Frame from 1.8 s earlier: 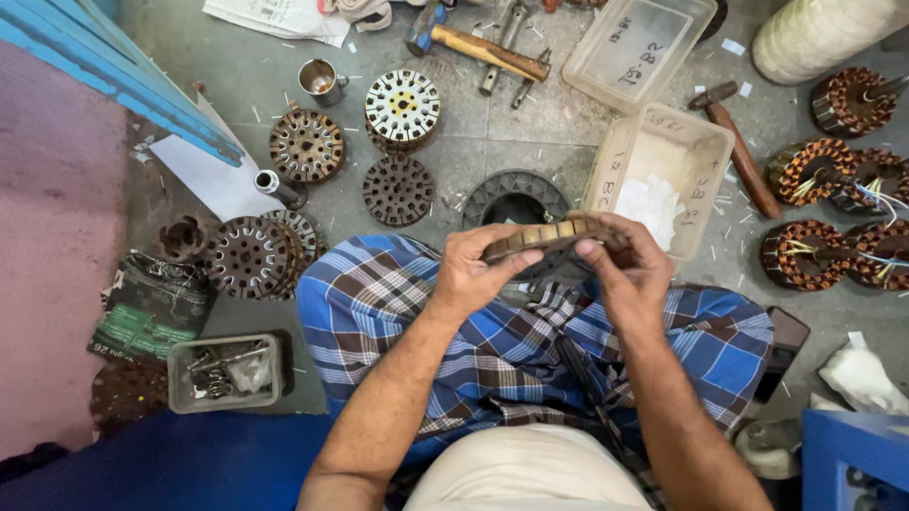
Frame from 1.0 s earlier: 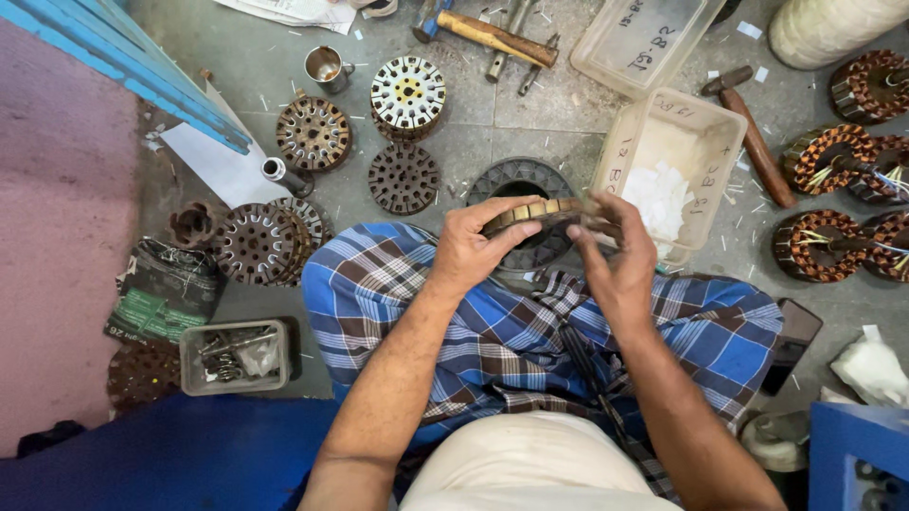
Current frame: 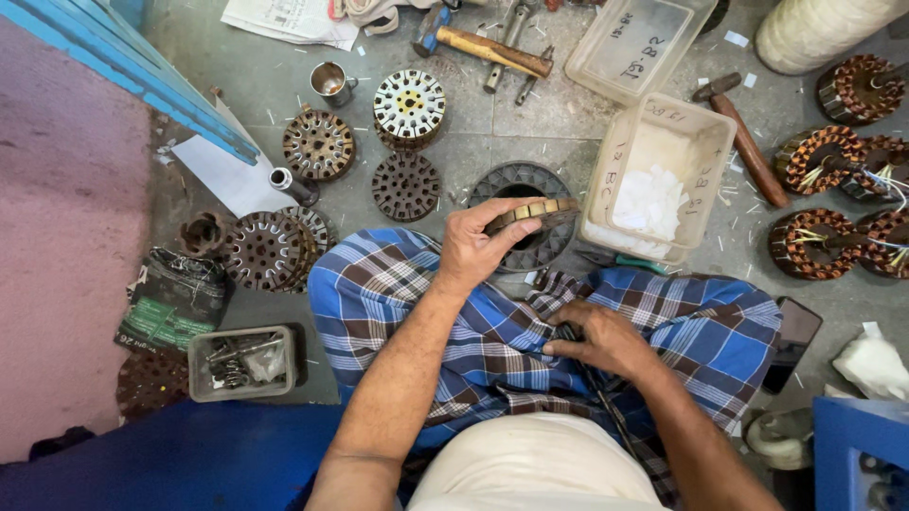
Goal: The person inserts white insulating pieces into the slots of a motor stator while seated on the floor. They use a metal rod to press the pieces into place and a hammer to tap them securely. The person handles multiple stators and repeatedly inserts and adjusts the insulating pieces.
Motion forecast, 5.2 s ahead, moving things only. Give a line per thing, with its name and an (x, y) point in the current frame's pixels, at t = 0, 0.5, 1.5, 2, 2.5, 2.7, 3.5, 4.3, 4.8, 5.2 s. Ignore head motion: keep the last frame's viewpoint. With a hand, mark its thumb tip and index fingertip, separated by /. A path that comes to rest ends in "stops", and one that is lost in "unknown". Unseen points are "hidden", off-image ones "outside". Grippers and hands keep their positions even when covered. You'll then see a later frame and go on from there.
long metal rod with black handle: (599, 390) (603, 391) (728, 392) (736, 450) (650, 312) (638, 305) (616, 306) (620, 305) (624, 304) (622, 312)
left hand: (535, 224)/(534, 199) (528, 218)/(522, 195) (525, 217)/(515, 194) (526, 216)/(514, 194) (535, 215)/(523, 196) stops
right hand: (546, 351)/(553, 322) (551, 331)/(549, 314) (768, 343)/(772, 325) (790, 479)/(765, 449) (684, 360)/(692, 322) (664, 350)/(674, 311) (638, 351)/(642, 310) (644, 350)/(646, 309) (649, 345)/(646, 306) (638, 356)/(647, 317)

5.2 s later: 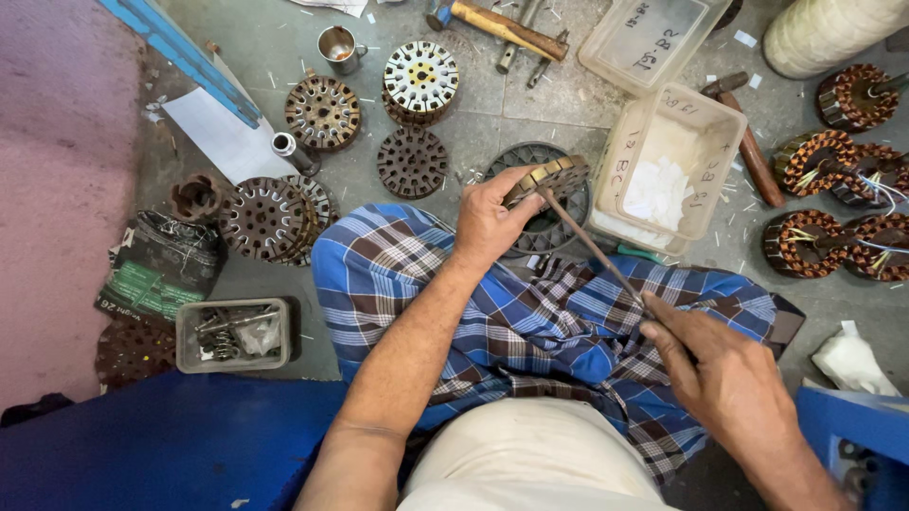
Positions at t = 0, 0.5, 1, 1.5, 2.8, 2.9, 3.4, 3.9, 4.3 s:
brown slotted stator core: (547, 179) (546, 181) (543, 181) (539, 193) (501, 164) (501, 163) (499, 161) (496, 165) (490, 156)
long metal rod with black handle: (631, 291) (635, 287) (632, 333) (572, 395) stops
plastic tub of white insulating pieces: (668, 172) (668, 172) (668, 172) (668, 172) (658, 179) (660, 178) (590, 113) (557, 106) (557, 106)
blue-headed hammer: (496, 26) (496, 26) (496, 26) (496, 26) (496, 26) (496, 26) (496, 26) (496, 26) (465, 15)
left hand: (542, 199)/(539, 166) (542, 199)/(537, 168) (543, 194)/(534, 166) (533, 192)/(525, 168) (486, 153)/(477, 135) (484, 151)/(476, 134) (483, 150)/(475, 134) (481, 155)/(471, 137) (475, 149)/(468, 134)
right hand: (644, 335)/(653, 298) (651, 328)/(653, 295) (666, 383)/(661, 354) (666, 401)/(662, 378) (686, 200)/(694, 196) (690, 200)/(697, 195) (625, 140)/(628, 136) (520, 46)/(538, 5) (495, 29)/(488, 21)

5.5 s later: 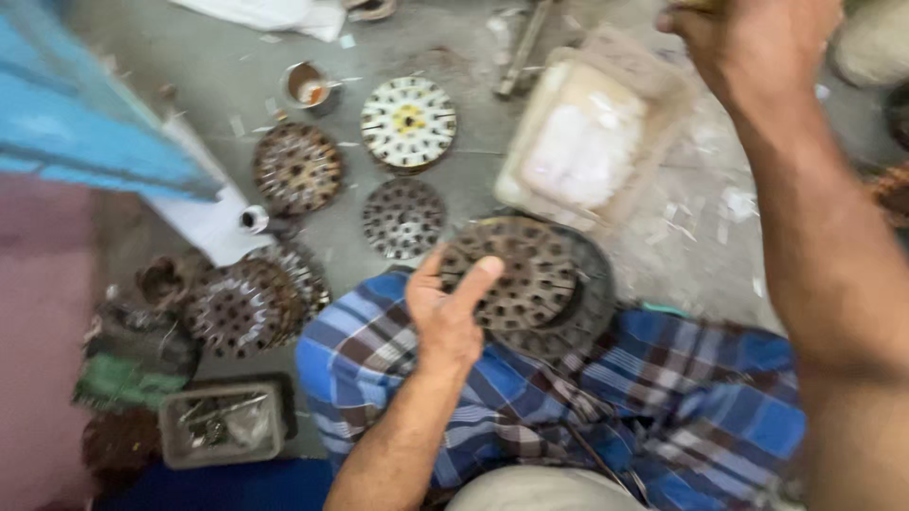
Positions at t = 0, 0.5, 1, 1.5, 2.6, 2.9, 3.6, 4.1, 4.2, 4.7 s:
brown slotted stator core: (508, 273) (708, 284) (698, 218) (693, 200) stops
blue-headed hammer: hidden (783, 215) (826, 195) (851, 232) (888, 225) stops
ball-peen hammer with reddish-brown handle: (795, 160) (795, 160) (795, 160) (795, 160) (797, 161) (796, 200) (769, 221) (758, 222) (766, 225) (773, 228)
left hand: (491, 265)/(478, 237) (705, 272)/(692, 250) (697, 206)/(686, 195) (684, 194)/(675, 188) (688, 185)/(666, 180) stops
right hand: (672, 37)/outside (739, 237)/(769, 211) (739, 218)/(730, 213) (733, 192)/(726, 189) (796, 166)/(814, 142) (800, 192)/(822, 158) (770, 227)/(798, 182) (757, 238)/(776, 193) (761, 231)/(785, 188) (760, 228)/(782, 188)

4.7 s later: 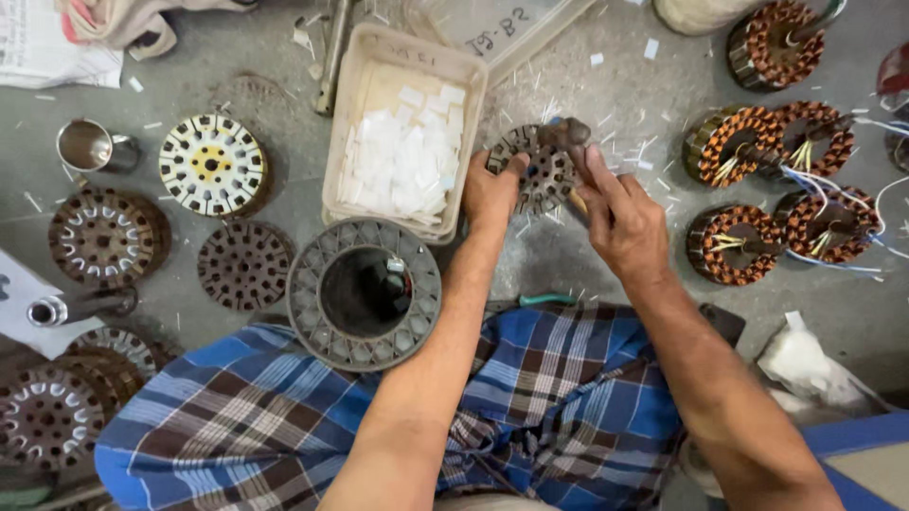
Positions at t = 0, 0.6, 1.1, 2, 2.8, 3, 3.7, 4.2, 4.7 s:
brown slotted stator core: (533, 169) (534, 168) (545, 172) (521, 166) (525, 163) (527, 165) (530, 158) (527, 149) (528, 139)
ball-peen hammer with reddish-brown handle: (596, 185) (631, 184) (620, 158) (609, 151) (592, 162) (597, 168) (583, 164) (597, 159) (592, 185)
left hand: (523, 153)/(503, 148) (523, 157)/(513, 156) (518, 174)/(515, 162) (516, 162)/(498, 153) (514, 161)/(489, 152) (518, 158)/(488, 149) (522, 149)/(493, 140) (520, 146)/(497, 137) (527, 158)/(496, 133)
right hand: (578, 189)/(583, 145) (598, 174)/(623, 162) (581, 160)/(605, 125) (577, 149)/(616, 100) (571, 176)/(582, 127) (570, 176)/(579, 124) (565, 170)/(572, 127) (575, 163)/(598, 125) (562, 164)/(586, 139)

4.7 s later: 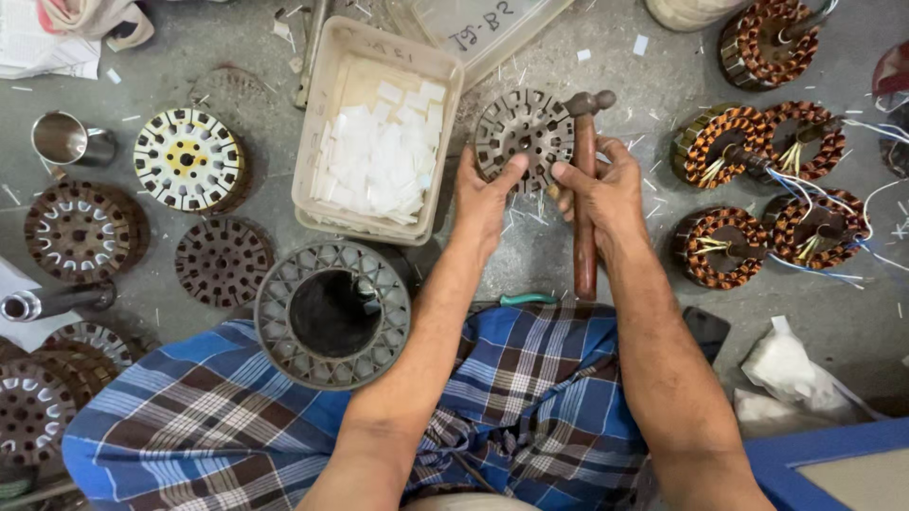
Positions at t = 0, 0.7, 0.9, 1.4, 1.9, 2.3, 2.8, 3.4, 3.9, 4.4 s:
brown slotted stator core: (524, 141) (505, 156) stops
ball-peen hammer with reddish-brown handle: (585, 187) (571, 173) (567, 175) (595, 135) (584, 167) (578, 163) (586, 155) (585, 175) (572, 173) (606, 156)
left hand: (523, 159)/(493, 134) (508, 154)/(479, 139) (509, 150)/(480, 139) (512, 150)/(479, 139) (516, 150)/(470, 137) (513, 149)/(475, 136) (516, 146)/(475, 131) (516, 147)/(476, 131) (517, 148)/(474, 130) (511, 150)/(479, 139)
right hand: (558, 167)/(582, 141) (539, 167)/(556, 129) (540, 164)/(557, 125) (575, 134)/(598, 94) (572, 168)/(580, 126) (555, 171)/(562, 121) (564, 164)/(578, 110) (566, 185)/(572, 134) (556, 183)/(557, 135) (593, 162)/(593, 120)

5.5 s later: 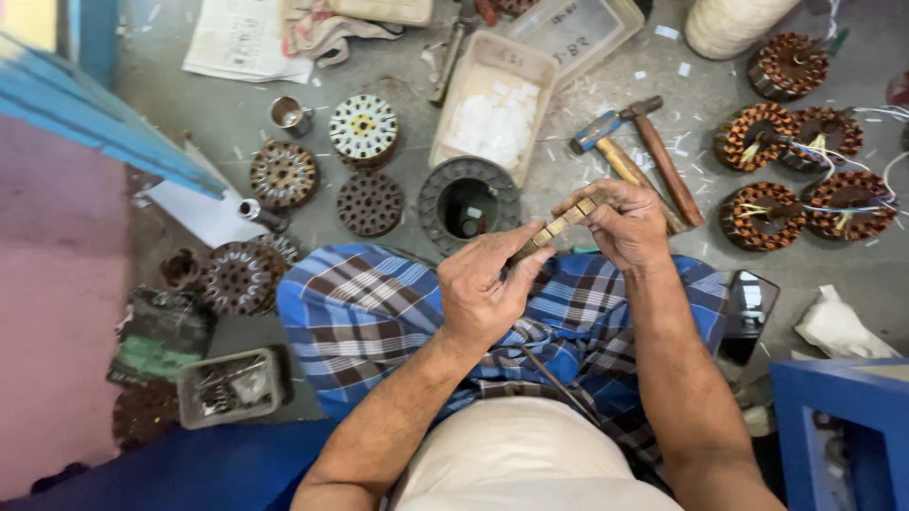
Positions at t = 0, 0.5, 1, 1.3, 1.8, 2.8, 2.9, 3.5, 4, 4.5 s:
brown slotted stator core: (560, 226) (478, 205) (480, 218) (484, 228) (484, 225) (484, 219) (486, 216) (484, 219) stops
grey plastic spool stand: (469, 207) (489, 216) (487, 228) stops
left hand: (546, 253)/(536, 227) (475, 220)/(462, 204) (486, 227)/(473, 211) (487, 249)/(473, 236) (487, 249)/(471, 238) (485, 251)/(468, 237) (486, 252)/(470, 235) (485, 251)/(469, 234) (490, 253)/(465, 230) (451, 249)/(440, 234)
right hand: (595, 214)/(586, 193) (529, 206)/(541, 182) (520, 228)/(525, 202) (521, 231)/(524, 205) (517, 227)/(521, 200) (530, 193)/(536, 175) (537, 176)/(538, 158) (515, 149)/(518, 132) (512, 129)/(519, 122) (537, 160)/(535, 146)

